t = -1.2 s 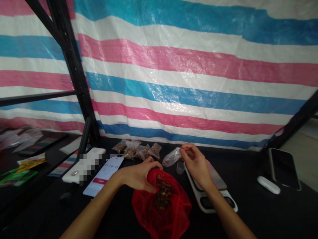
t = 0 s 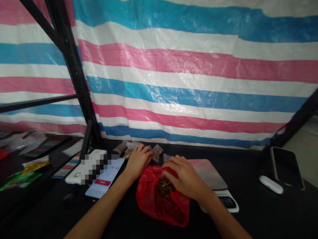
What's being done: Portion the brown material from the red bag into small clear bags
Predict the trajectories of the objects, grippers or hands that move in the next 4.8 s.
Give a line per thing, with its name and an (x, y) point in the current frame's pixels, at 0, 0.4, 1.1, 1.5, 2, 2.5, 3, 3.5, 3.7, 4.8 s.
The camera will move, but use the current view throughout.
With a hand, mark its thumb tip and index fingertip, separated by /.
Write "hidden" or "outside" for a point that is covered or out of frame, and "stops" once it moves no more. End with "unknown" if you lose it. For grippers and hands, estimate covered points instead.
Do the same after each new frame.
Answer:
small clear zip bag: (157, 153) (156, 152) (163, 158) (164, 161) (167, 156) (169, 173) (169, 170) (173, 174) (169, 174) (171, 178)
left hand: (153, 157)/(154, 157) (153, 155)/(155, 157) (169, 163)/(168, 165) (165, 165)/(164, 167) (160, 161)/(160, 165) (163, 177)/(164, 168) (173, 192)/(173, 168) (166, 203)/(174, 170) (151, 198)/(167, 167) (154, 175)/(167, 161)
right hand: (165, 172)/(162, 170) (165, 170)/(163, 170) (168, 165)/(166, 166) (169, 166)/(167, 169) (173, 155)/(171, 148) (169, 166)/(168, 156) (170, 168)/(169, 154) (173, 162)/(174, 161) (171, 166)/(172, 165) (172, 170)/(176, 173)

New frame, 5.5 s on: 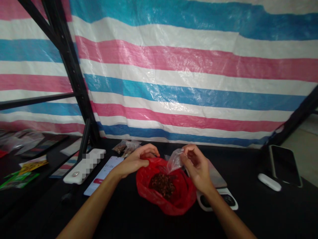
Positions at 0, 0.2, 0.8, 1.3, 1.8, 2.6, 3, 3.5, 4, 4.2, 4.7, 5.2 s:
red plastic bag: (165, 187) (164, 192) (163, 197) (163, 197) (163, 197) (163, 197) (163, 197) (163, 197) (163, 197) (163, 197) (163, 197) (167, 197)
small clear zip bag: (175, 161) (176, 148) (173, 147) stops
small clear zip bag: (145, 154) (145, 154) (148, 155) (161, 151) (161, 152) (165, 160) (165, 160) (171, 161) (169, 170) (170, 171) (173, 165) (173, 157)
left hand: (149, 168)/(158, 156) (150, 180)/(160, 171) (150, 160)/(149, 151) (160, 149)/(164, 155) (158, 151)/(155, 153) (161, 160)/(161, 165) (158, 159)/(157, 163) (165, 167)/(160, 169) (171, 189)/(171, 169) (169, 187)/(171, 172) (168, 185)/(168, 165) (158, 176)/(162, 168)
right hand: (181, 154)/(185, 157) (182, 148)/(188, 152) (179, 154)/(181, 147) (164, 166)/(163, 161) (166, 162)/(167, 164) (165, 164)/(165, 169) (171, 158)/(170, 161) (173, 156)/(170, 150) (172, 170)/(167, 156) (172, 166)/(169, 154) (179, 154)/(179, 146) (180, 151)/(178, 151)

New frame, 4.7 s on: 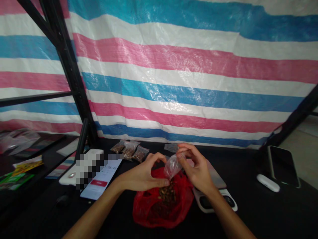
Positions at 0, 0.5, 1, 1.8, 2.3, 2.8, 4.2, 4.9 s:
red plastic bag: (163, 200) (166, 199) (167, 196) (166, 196) (166, 193) (165, 189) (163, 196) (163, 196)
small clear zip bag: (173, 167) (173, 157) (175, 155) stops
small clear zip bag: (140, 154) (140, 154) (140, 154) (140, 154) (140, 154) (140, 154) (161, 149) (159, 156)
left hand: (167, 185)/(167, 166) (156, 177)/(161, 169) (158, 166)/(159, 164) (158, 166)/(158, 164) (151, 166)/(156, 162) (155, 176)/(162, 166) (154, 154)/(158, 148) (151, 160)/(160, 150)
right hand: (178, 154)/(178, 146) (179, 151)/(178, 151) (177, 154)/(174, 152) (176, 180)/(164, 180) (177, 172)/(167, 172) (179, 173)/(170, 172) (171, 157)/(169, 150) (168, 157)/(168, 162)

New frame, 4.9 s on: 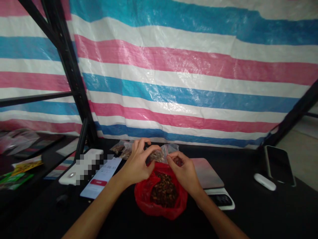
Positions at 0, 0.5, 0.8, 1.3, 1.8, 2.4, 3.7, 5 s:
small clear zip bag: (159, 155) (159, 160) (160, 163) (161, 163) (162, 163) (168, 162) (168, 168) (152, 157)
left hand: (151, 159)/(160, 150) (162, 161)/(159, 167) (161, 163)/(160, 170) (162, 164)/(162, 171) (158, 170)/(155, 172) (159, 171)/(158, 176) (170, 185)/(169, 161) (136, 151)/(135, 145)
right hand: (167, 156)/(167, 161) (162, 164)/(161, 166) (162, 165)/(161, 167) (162, 167)/(162, 168) (165, 171)/(164, 175) (172, 155)/(169, 150) (168, 164)/(169, 150) (177, 151)/(175, 145)

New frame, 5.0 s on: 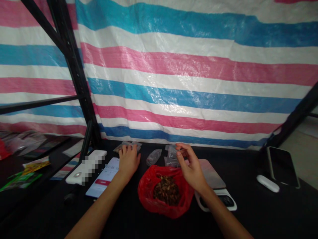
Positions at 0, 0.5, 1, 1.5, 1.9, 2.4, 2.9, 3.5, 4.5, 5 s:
small clear zip bag: hidden (141, 155) (156, 154) (164, 158) (161, 159) (164, 160) (166, 156) (168, 164) stops
left hand: (138, 152)/(137, 146) (140, 156)/(146, 149) (154, 153)/(161, 148) (163, 161)/(166, 156) (165, 159)/(162, 166) (160, 158)/(157, 165) (164, 166)/(163, 168) (163, 154)/(155, 155) (173, 179)/(170, 154) (172, 180)/(174, 158)
right hand: (178, 152)/(176, 145) (175, 154)/(173, 148) (170, 158)/(167, 155) (167, 161)/(166, 163) (165, 165)/(161, 166) (170, 160)/(165, 156) (170, 161)/(169, 151) (176, 171)/(167, 157) (172, 161)/(169, 161) (174, 157)/(172, 155)

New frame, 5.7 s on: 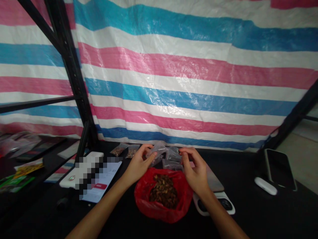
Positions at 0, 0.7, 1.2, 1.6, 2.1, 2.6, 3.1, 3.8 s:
small clear zip bag: (157, 150) (164, 161) hidden hidden hidden hidden hidden hidden
small clear zip bag: (132, 152) (139, 151) (160, 158) (158, 159) (158, 169) (162, 172) (165, 172) (168, 169)
left hand: (157, 153)/(155, 149) (138, 158)/(140, 155) (154, 150)/(154, 149) (153, 146)/(155, 149) (155, 148)/(156, 157) (166, 170)/(166, 163) (168, 187)/(171, 167) (169, 186)/(169, 174)
right hand: (184, 152)/(179, 152) (179, 159)/(174, 160) (173, 157)/(170, 152) (168, 161)/(165, 160) (164, 171)/(161, 173) (166, 165)/(165, 163) (171, 162)/(170, 163) (174, 163)/(171, 157)

